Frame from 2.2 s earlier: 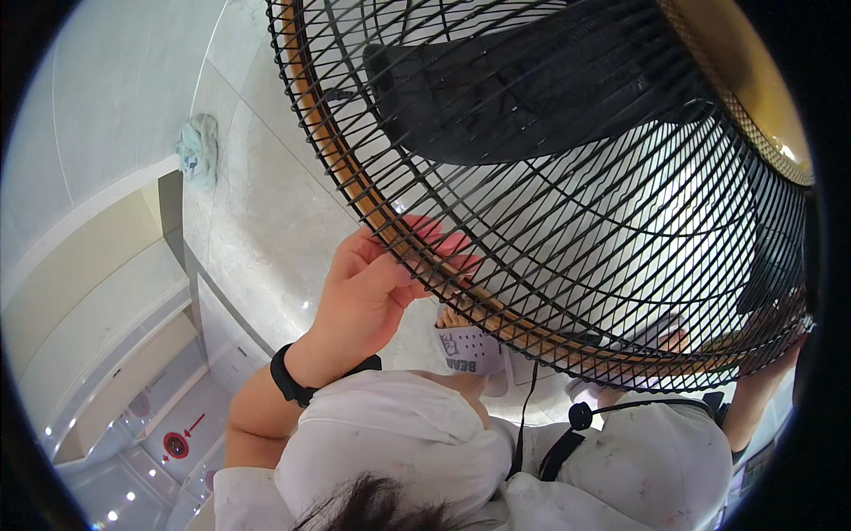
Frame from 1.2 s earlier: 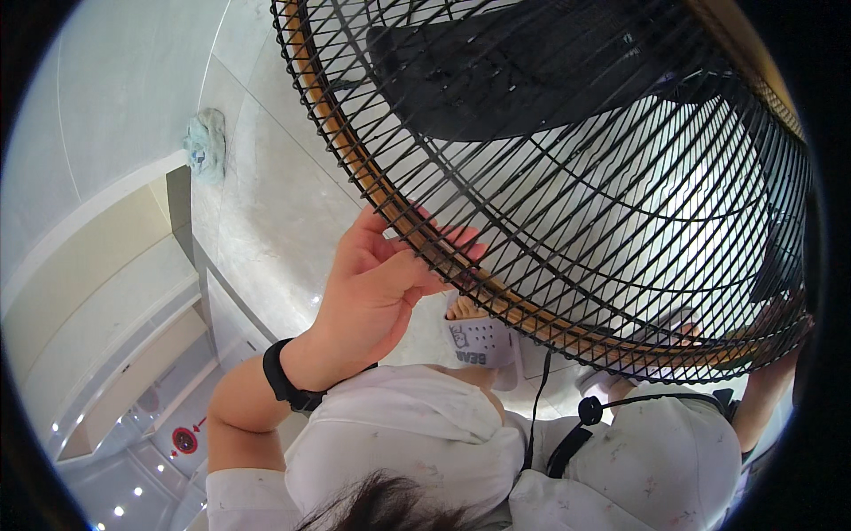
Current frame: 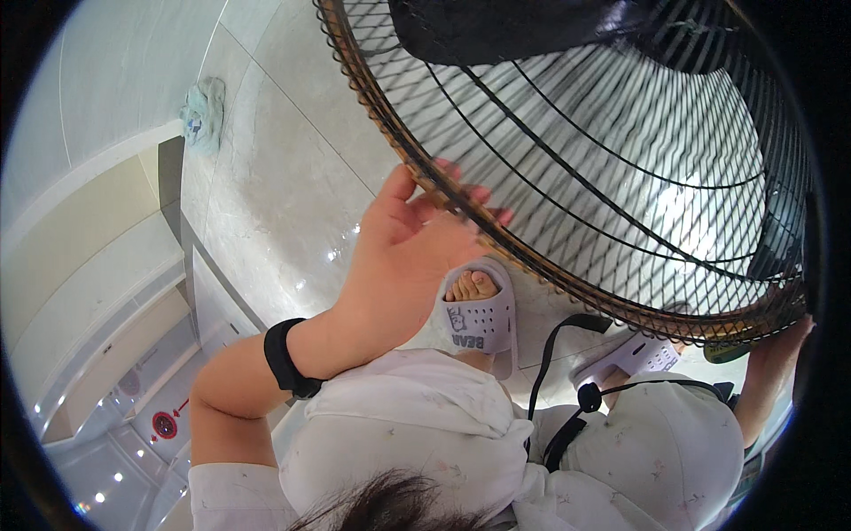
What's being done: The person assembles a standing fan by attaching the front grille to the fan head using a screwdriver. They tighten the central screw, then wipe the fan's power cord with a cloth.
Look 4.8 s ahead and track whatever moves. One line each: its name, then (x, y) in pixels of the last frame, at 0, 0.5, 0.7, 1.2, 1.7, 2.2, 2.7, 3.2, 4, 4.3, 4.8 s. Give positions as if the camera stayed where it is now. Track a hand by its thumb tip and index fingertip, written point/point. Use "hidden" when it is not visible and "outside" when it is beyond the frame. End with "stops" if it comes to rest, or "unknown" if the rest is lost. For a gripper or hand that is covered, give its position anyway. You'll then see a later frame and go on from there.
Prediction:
black and gold standing fan: (652, 100) (643, 91) (641, 83) (635, 75) (635, 76) (628, 81) (625, 87) (631, 72) outside outside (580, 135)
screwdriver with green and yellow handle: (738, 350) (734, 349) (734, 349) (724, 353) (721, 358) hidden hidden hidden hidden hidden hidden
left hand: (458, 217)/(456, 169) (431, 192)/(425, 155) (423, 192)/(418, 160) (371, 175)/(395, 162) (383, 177)/(403, 165) (380, 173)/(396, 159) (386, 180)/(400, 179) (371, 161)/(401, 136) (388, 82)/(419, 73) (365, 89)/(396, 76) (333, 102)/(359, 73)

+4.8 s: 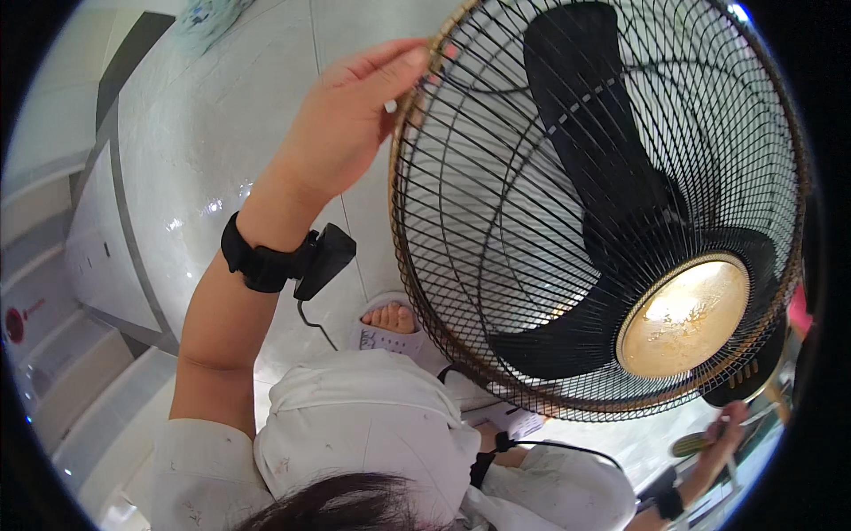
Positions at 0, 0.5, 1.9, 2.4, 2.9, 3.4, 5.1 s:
black and gold standing fan: (618, 232) (606, 242) (598, 227) (603, 220) (599, 219) (601, 225) (601, 267)
screwdriver with green and yellow handle: (715, 435) hidden hidden hidden hidden hidden (697, 294)
left hand: (413, 55)/(446, 49) (398, 57)/(430, 50) (401, 20)/(408, 65) (396, 15)/(413, 48) (394, 14)/(402, 59) (392, 13)/(376, 57) (550, 293)/(563, 249)
right hand: (742, 405)/(734, 405) (775, 349)/(783, 321) (741, 383)/(740, 364) (744, 380)/(739, 359) (739, 384)/(731, 362) (740, 390)/(730, 365) (670, 295)/(667, 209)

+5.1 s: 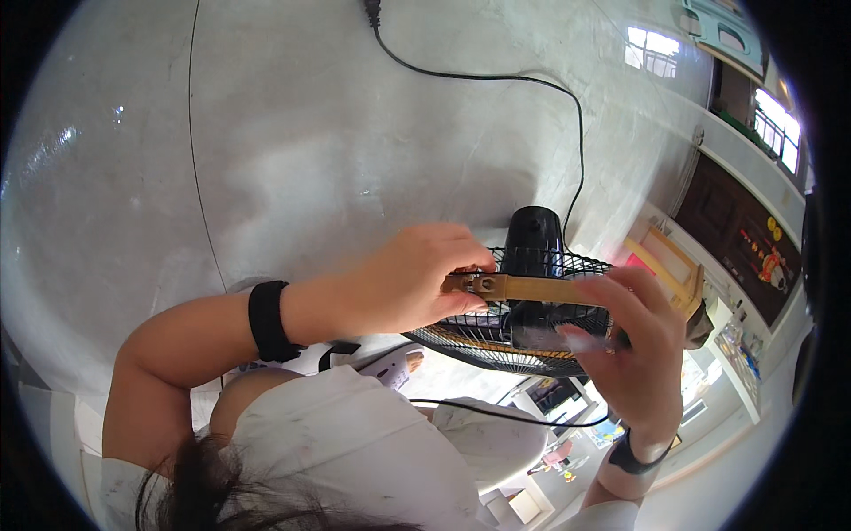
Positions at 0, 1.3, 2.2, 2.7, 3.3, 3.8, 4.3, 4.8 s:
black and gold standing fan: (525, 303) (528, 312) (525, 316) (528, 322) (526, 322) (550, 338) stops
screwdriver with green and yellow handle: (598, 340) (547, 271) (565, 235) (571, 236) (563, 229) (604, 271) (614, 261) (617, 258)
left hand: (473, 310)/(483, 274) (474, 324)/(471, 276) (493, 303)/(489, 252) (498, 279)/(495, 255) (491, 279)/(490, 258) (472, 280)/(479, 251) (474, 282)/(479, 254) (463, 308)/(475, 236)
right hand: (576, 331)/(590, 287) (542, 301)/(548, 268) (550, 267)/(566, 244) (547, 273)/(578, 258) (534, 289)/(571, 249) (569, 364)/(586, 253) (570, 313)/(606, 291) (579, 324)/(612, 254)

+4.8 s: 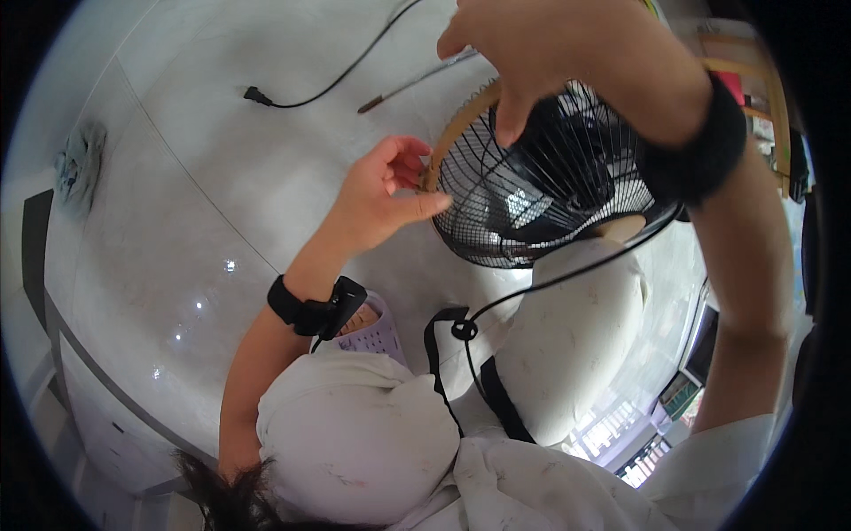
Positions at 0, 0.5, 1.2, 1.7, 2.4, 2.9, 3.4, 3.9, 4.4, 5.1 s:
black and gold standing fan: (552, 173) (574, 136) (558, 101) (531, 93) (565, 207) (600, 175) (536, 216) (552, 202) (643, 117) (760, 207)
screwdriver with green and yellow handle: (472, 53) (737, 212) (734, 140) (728, 90) (723, 203) (711, 171) (724, 169) (731, 215) (773, 163) (763, 313)
left hand: (442, 209)/(422, 150) (431, 189)/(409, 116) (337, 109)/(341, 47) (327, 120)/(321, 48) (453, 177)/(445, 67) (603, 160)/(599, 120) (440, 161)/(441, 86) (432, 290)/(438, 225) (516, 275)/(430, 107) (733, 329)/(736, 273)
right hand: (513, 137)/(483, 54) (734, 139)/(729, 148) (739, 115)/(708, 98) (708, 76)/(691, 68) (699, 219)/(692, 193) (671, 189)/(664, 147) (687, 177)/(680, 155) (721, 154)/(708, 154) (770, 128)/(753, 118) (763, 301)/(758, 269)

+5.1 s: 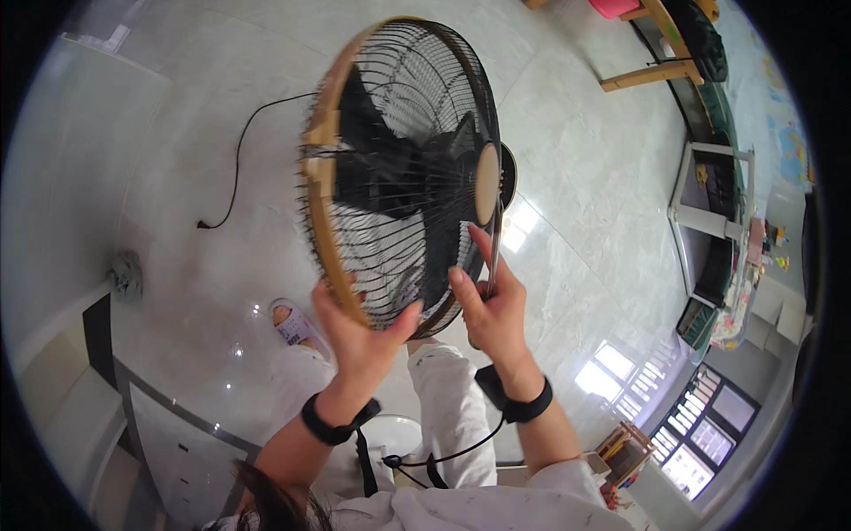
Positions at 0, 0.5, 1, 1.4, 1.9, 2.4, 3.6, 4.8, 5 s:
black and gold standing fan: (410, 179) (586, 158) (575, 128) (586, 104) (603, 89) (599, 83) (605, 80) (600, 92) (606, 85)
screwdriver with green and yellow handle: (492, 279) (634, 252) (603, 254) (662, 201) (660, 172) (661, 172) (651, 162) (633, 161) (642, 148)
left hand: (408, 308)/(340, 271) (600, 253)/(570, 196) (524, 191)/(529, 97) (546, 154)/(550, 66) (601, 130)/(614, 102) (611, 125)/(610, 102) (622, 126)/(626, 103) (612, 136)/(622, 110) (616, 130)/(625, 108)
right hand: (451, 273)/(471, 232) (619, 223)/(620, 209) (576, 226)/(569, 217) (632, 182)/(644, 151) (639, 153)/(640, 129) (642, 145)/(636, 119) (632, 137)/(631, 110) (618, 150)/(626, 113) (629, 127)/(639, 115)

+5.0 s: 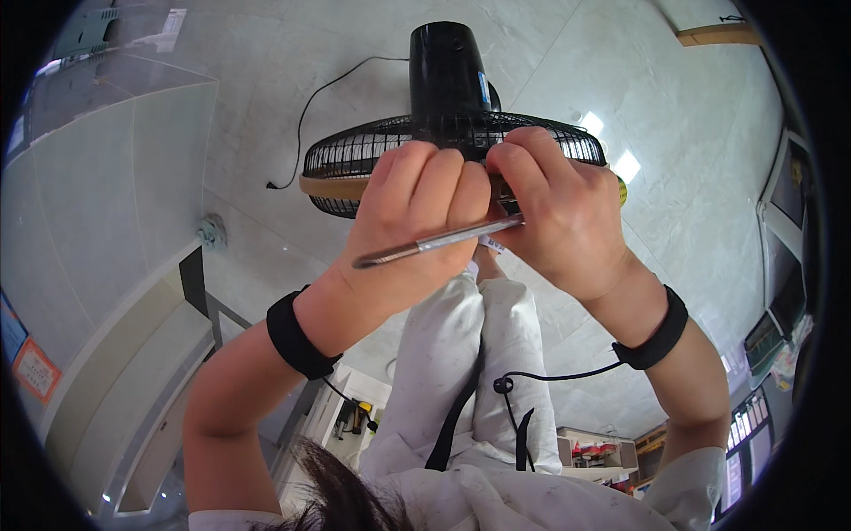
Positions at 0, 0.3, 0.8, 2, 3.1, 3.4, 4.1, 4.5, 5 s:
black and gold standing fan: (452, 135) (451, 136) (429, 141) (412, 129) (385, 145) (382, 138) (373, 135) (387, 143) (367, 146)
screwdriver with green and yellow handle: (505, 223) (492, 216) (495, 233) (463, 187) (488, 257) (495, 271) (499, 260) (527, 260) (519, 262)
left hand: (465, 199)/(473, 171) (457, 207)/(458, 192) (457, 218)/(462, 199) (423, 190)/(424, 192) (361, 221)/(355, 169) (340, 219)/(337, 187) (346, 199)/(346, 173) (315, 218)/(311, 188) (321, 198)/(314, 179)
right hand: (508, 184)/(514, 172) (498, 190)/(510, 181) (477, 214)/(493, 189) (447, 196)/(467, 175) (477, 206)/(472, 177) (481, 207)/(477, 177) (475, 201)/(479, 167) (479, 216)/(502, 172) (476, 220)/(498, 174)

